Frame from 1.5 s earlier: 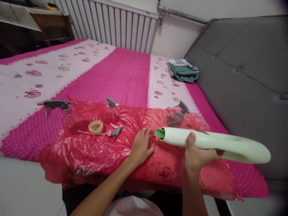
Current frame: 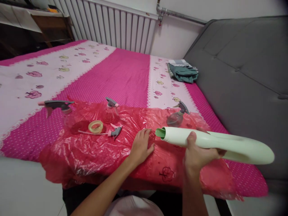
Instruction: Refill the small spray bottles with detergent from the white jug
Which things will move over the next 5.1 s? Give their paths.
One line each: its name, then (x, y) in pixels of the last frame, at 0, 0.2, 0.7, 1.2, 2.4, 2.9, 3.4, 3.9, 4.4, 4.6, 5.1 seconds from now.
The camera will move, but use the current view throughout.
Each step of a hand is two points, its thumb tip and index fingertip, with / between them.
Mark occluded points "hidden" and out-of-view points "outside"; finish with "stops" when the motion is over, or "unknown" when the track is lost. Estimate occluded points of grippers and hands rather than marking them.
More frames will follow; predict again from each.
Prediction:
white detergent jug with green spout: (216, 143) (217, 144) (217, 144) (215, 143) (216, 143) (215, 143) (217, 143) (218, 143) (221, 143) stops
right hand: (192, 132)/(201, 132) (192, 132)/(200, 132) (193, 133)/(200, 132) (192, 132)/(199, 132) (192, 132)/(198, 130) (193, 131)/(197, 132) (194, 132)/(198, 132) (194, 132)/(202, 132) (196, 131)/(204, 131) (196, 131)/(207, 133) (196, 131)/(209, 132)

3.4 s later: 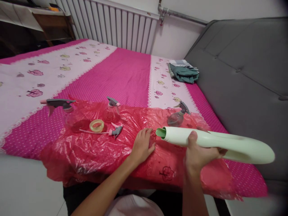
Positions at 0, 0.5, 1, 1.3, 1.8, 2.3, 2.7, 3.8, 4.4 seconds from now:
right hand: (194, 132)/(199, 132) (195, 131)/(203, 132) (197, 131)/(205, 131) (197, 131)/(208, 133) (197, 131)/(209, 132) (197, 131)/(210, 132) (196, 130)/(209, 131) (197, 130)/(214, 133) unknown

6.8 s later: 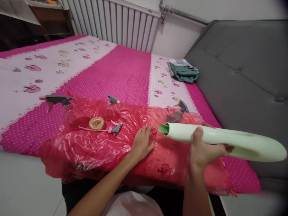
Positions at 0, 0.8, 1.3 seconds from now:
right hand: (197, 126)/(209, 128) (199, 127)/(203, 127) (199, 127)/(203, 126)

